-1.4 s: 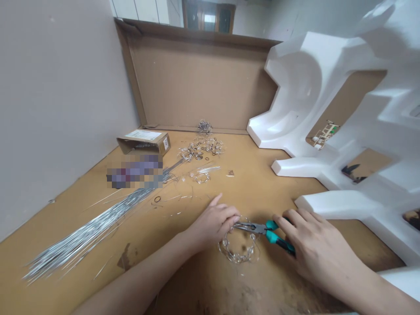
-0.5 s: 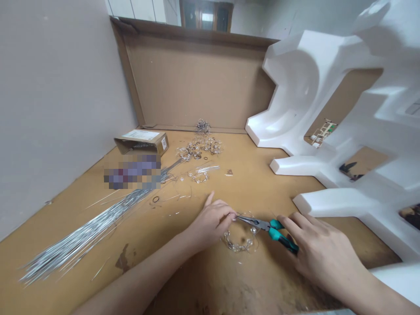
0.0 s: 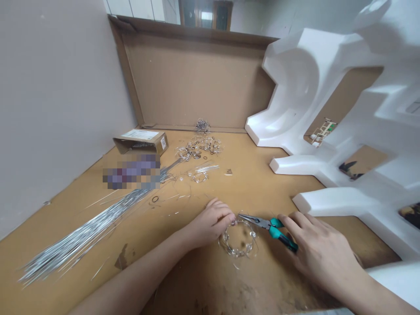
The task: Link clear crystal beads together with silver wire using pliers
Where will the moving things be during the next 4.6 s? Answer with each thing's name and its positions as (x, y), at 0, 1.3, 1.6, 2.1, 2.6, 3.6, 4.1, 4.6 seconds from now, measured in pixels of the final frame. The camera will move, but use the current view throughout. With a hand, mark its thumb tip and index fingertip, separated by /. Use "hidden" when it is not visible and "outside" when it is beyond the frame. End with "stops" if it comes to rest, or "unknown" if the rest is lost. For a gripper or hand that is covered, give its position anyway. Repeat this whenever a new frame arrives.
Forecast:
teal-handled needle-nose pliers: (270, 226) (267, 230) (266, 229) (266, 230) (266, 231) (270, 232) (269, 233) (277, 232)
right hand: (292, 235)/(283, 226) (286, 237)/(278, 226) (284, 238)/(277, 225) (283, 237)/(275, 225) (298, 240)/(276, 224) (292, 240)/(279, 226) (287, 243)/(280, 232) (290, 244)/(285, 232)

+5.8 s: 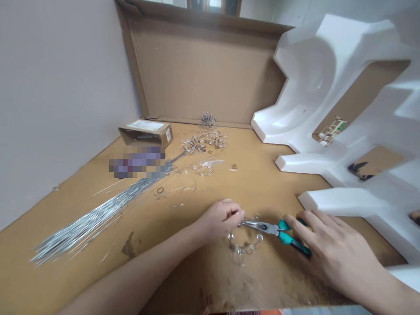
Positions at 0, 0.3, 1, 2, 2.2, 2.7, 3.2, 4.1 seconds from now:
teal-handled needle-nose pliers: (278, 230) (278, 232) (285, 227) (286, 230) (286, 230) (286, 229) (283, 228) (270, 216)
ring of crystal beads and wire loops: (245, 239) (244, 239) (248, 229) (251, 232) (252, 232) (251, 235) (251, 235) (237, 232)
left hand: (242, 214)/(239, 226) (242, 214)/(235, 226) (244, 213)/(247, 221) (245, 213)/(248, 225) (245, 213)/(248, 225) (245, 215)/(248, 226) (245, 215)/(248, 225) (236, 213)/(232, 222)
right hand: (302, 236)/(288, 223) (296, 239)/(285, 224) (312, 235)/(298, 221) (299, 238)/(297, 225) (299, 240)/(296, 228) (300, 238)/(297, 223) (300, 236)/(295, 222) (276, 224)/(274, 214)

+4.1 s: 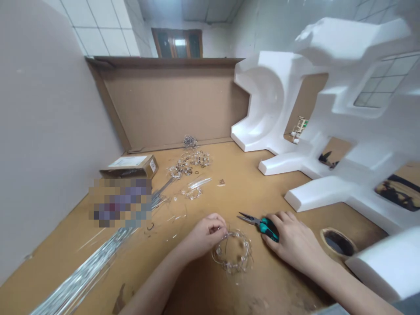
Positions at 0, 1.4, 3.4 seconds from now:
ring of crystal beads and wire loops: (233, 251) (226, 262) (225, 257)
left hand: (228, 231)/(227, 242) (229, 263)/(225, 234) unknown
right hand: (269, 231)/(266, 221) (233, 228)/(233, 231) (232, 222)/(232, 228)

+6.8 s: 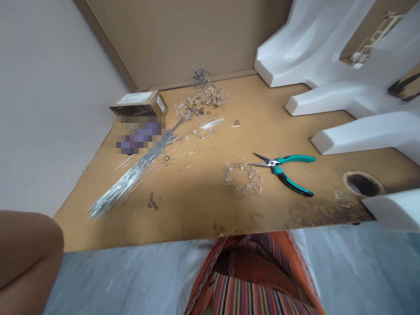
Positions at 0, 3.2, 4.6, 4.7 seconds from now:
short silver wire piece: hidden (210, 121) (233, 142) (232, 143)

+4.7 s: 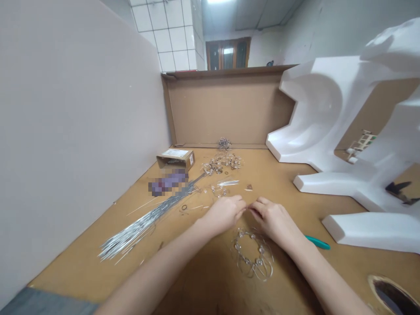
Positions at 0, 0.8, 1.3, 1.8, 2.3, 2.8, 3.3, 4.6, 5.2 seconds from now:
teal-handled needle-nose pliers: (311, 240) (311, 240) (311, 240) (311, 240) (311, 240) (311, 240) (311, 240) (292, 235) (284, 231)
ring of crystal beads and wire loops: (253, 253) (253, 253) (253, 253) (252, 258) (248, 250) (245, 256) (243, 255) (236, 254) (237, 256)
short silver wire piece: (247, 207) (250, 212) (256, 210) (259, 205) (259, 210) (258, 216) (255, 224) (246, 217) (249, 227)
left hand: (244, 209)/(242, 214) (248, 211)/(246, 215) (248, 215)/(247, 217) (248, 232)/(247, 230) (250, 239)/(253, 230) (242, 240)/(249, 241) (237, 239)/(243, 239) (246, 213)/(246, 220) (249, 218)/(246, 224)
right hand: (251, 210)/(249, 215) (252, 212)/(253, 218) (257, 210)/(260, 216) (260, 204)/(261, 209) (259, 210)/(264, 219) (261, 216)/(264, 222) (257, 224)/(259, 230) (309, 248)/(295, 234) (308, 225)/(291, 219)

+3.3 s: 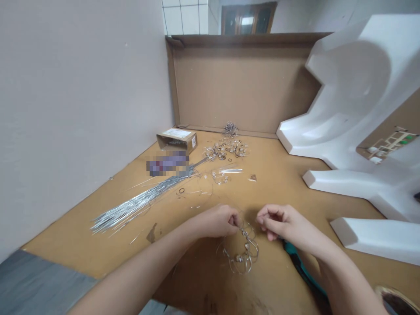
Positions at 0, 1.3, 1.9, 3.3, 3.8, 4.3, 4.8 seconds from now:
teal-handled needle-nose pliers: (289, 247) (295, 233) (292, 230) hidden (304, 226) (292, 231) (290, 232)
ring of crystal beads and wire loops: (239, 248) (232, 248) (233, 250) stops
short silver wire piece: (256, 218) (247, 210) (249, 221) hidden (258, 217) (248, 227) (248, 231)
left hand: (234, 230)/(240, 230) (249, 206)/(247, 213) (250, 212)/(246, 217) (247, 220)/(245, 220) stops
right hand: (259, 219)/(260, 225) (312, 249)/(298, 231) (320, 228)/(299, 219) unknown

